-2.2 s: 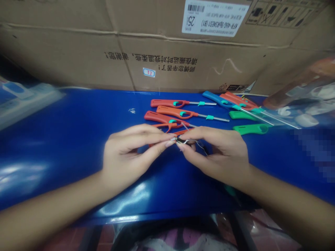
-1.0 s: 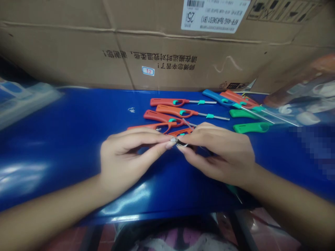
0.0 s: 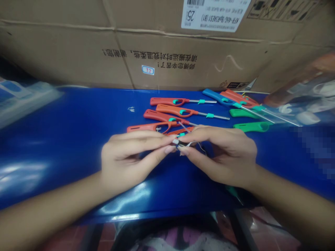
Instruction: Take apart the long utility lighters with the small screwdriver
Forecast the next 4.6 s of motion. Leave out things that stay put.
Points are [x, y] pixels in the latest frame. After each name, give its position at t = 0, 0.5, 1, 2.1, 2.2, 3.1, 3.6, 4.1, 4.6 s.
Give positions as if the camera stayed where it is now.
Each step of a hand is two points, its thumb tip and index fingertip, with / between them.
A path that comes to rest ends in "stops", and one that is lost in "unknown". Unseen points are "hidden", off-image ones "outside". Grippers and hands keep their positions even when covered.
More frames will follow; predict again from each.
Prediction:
left hand: [173, 148]/[183, 144] [168, 151]/[183, 146] [171, 147]/[179, 147] [171, 150]/[181, 141] [171, 148]/[177, 139] [174, 153]/[182, 143] [175, 155]/[186, 142] [174, 155]/[186, 142] [172, 157]/[187, 141]
right hand: [184, 150]/[179, 145] [181, 148]/[177, 144] [180, 148]/[176, 143] [178, 147]/[181, 144] [177, 147]/[181, 140] [180, 140]/[178, 145] [180, 139]/[176, 143] [183, 138]/[175, 142] [186, 137]/[176, 140]

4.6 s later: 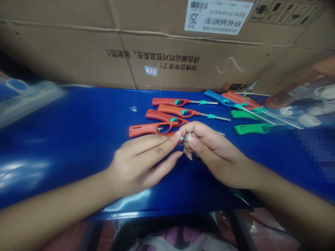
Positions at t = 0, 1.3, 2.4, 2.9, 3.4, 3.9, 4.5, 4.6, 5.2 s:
metal nozzle tube with wired igniter: [185, 138] [182, 142] [188, 119] [176, 130] [183, 128] [180, 129] [183, 136] [183, 136] [178, 138]
left hand: [174, 156]/[189, 141] [158, 117]/[154, 105] [162, 134]/[172, 119] [166, 135]/[174, 127] [159, 131]/[173, 124] [158, 133]/[175, 129] [170, 143]/[183, 137] [170, 145]/[184, 136] [167, 144]/[178, 138]
right hand: [188, 136]/[178, 140] [182, 149]/[191, 152] [189, 124]/[192, 122] [184, 134]/[185, 131] [188, 134]/[189, 132] [188, 133]/[183, 129] [185, 139]/[180, 134] [185, 140]/[180, 137] [184, 144]/[176, 139]

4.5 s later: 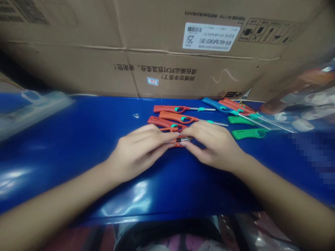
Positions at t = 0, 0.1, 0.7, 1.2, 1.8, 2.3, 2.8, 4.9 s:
metal nozzle tube with wired igniter: [183, 140] [182, 140] [178, 142] [179, 146] [176, 149] [176, 152] [185, 158] [290, 84]
orange utility lighter: [234, 107] [234, 107] [234, 107] [234, 107] [234, 107] [234, 107] [234, 107] [252, 102]
left hand: [171, 147]/[183, 141] [171, 148]/[183, 141] [168, 147]/[179, 142] [172, 150]/[179, 148] [174, 152]/[178, 151] [175, 154]/[176, 155] [180, 165]/[180, 164] [243, 105]/[245, 99]
right hand: [185, 143]/[180, 138] [185, 144]/[181, 142] [184, 148]/[177, 143] [182, 151]/[178, 145] [184, 152]/[179, 147] [182, 153]/[179, 153] [175, 167]/[188, 164] [240, 92]/[237, 109]

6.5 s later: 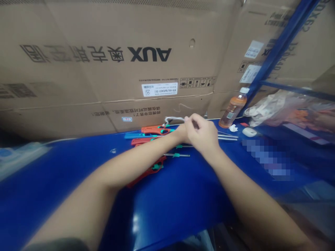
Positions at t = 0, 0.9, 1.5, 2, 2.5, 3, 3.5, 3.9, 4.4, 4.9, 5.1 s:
metal nozzle tube with wired igniter: [186, 121] [212, 127] [216, 137] stops
orange lighter shell half: [123, 170] [123, 170] [123, 170] [131, 170] [131, 166] [143, 184] [162, 223] [149, 197] [144, 189] [146, 175] [145, 177]
orange lighter shell half: [148, 172] [148, 172] [148, 172] [145, 191] [141, 197] [162, 210] [150, 187] [150, 187] [149, 176] [151, 168] [149, 171]
clear fuel tank with green trigger: hidden hidden hidden hidden hidden [130, 174] [128, 174] [161, 136] [201, 131] [201, 136] [201, 136]
right hand: [186, 119]/[189, 128] [208, 127]/[211, 127] [166, 154]/[164, 146] [153, 187]/[154, 175] [150, 201]/[152, 198] [152, 163]/[155, 165] [132, 172]/[136, 167] [162, 139]/[168, 137] [197, 131]/[199, 130] [154, 182]/[156, 170] [154, 183]/[161, 171]

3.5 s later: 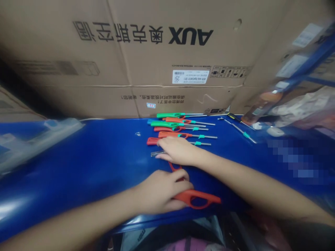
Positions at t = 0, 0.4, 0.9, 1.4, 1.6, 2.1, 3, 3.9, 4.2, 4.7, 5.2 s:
orange lighter shell half: [193, 198] [179, 175] [174, 168] [176, 156] [176, 158] [178, 149] [171, 154] [122, 148] [117, 151] stops
orange lighter shell half: [175, 168] [175, 168] [175, 158] [177, 152] [176, 154] [178, 157] [173, 156] [123, 150] [117, 153] stops
red utility lighter: [154, 142] [154, 142] [154, 142] [154, 142] [154, 142] [154, 142] [154, 142] [173, 147] [177, 148] [175, 158] [177, 156]
clear fuel tank with green trigger: [158, 153] [189, 122] [226, 123] [227, 128] stops
left hand: [185, 205]/[192, 192] [167, 175]/[177, 173] [167, 166]/[175, 152] [172, 159]/[170, 157] [173, 163]/[171, 157] [170, 160]/[174, 146] [169, 160]/[171, 152] [112, 153]/[119, 141] [164, 159]/[167, 143] [173, 162]/[174, 157] [173, 161]/[171, 157]
right hand: [159, 153]/[161, 149] [188, 126]/[192, 126] [219, 123]/[222, 123] [181, 164]/[181, 154] [182, 164]/[188, 155] [187, 149]/[185, 151] [179, 164]/[178, 151] [202, 151]/[201, 150] [188, 154]/[192, 144] [183, 168]/[186, 156] [179, 165]/[180, 154]

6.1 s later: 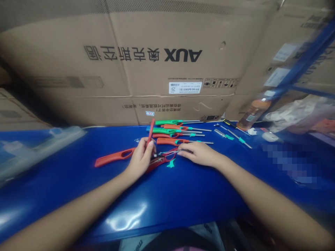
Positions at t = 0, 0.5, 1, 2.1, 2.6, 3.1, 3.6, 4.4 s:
red utility lighter: [152, 148] [159, 152] [162, 153] [155, 147] [156, 154] [159, 150] [162, 149] [165, 157]
lighter nozzle and fuel tank assembly: [173, 153] [174, 152] [176, 150] [175, 151] [176, 162] [197, 139] [224, 127] [196, 141]
left hand: [153, 142]/[154, 144] [165, 157]/[160, 156] [164, 157]/[160, 157] [166, 153]/[163, 157] [159, 161]/[154, 160] [160, 156]/[164, 147] [161, 156]/[165, 148] [167, 164]/[167, 154]
right hand: [179, 154]/[179, 155] [180, 151]/[177, 150] [180, 150]/[181, 153] [175, 156]/[172, 156] [174, 169]/[174, 161] [197, 140]/[198, 139] [220, 125]/[222, 127] [192, 147]/[191, 145]

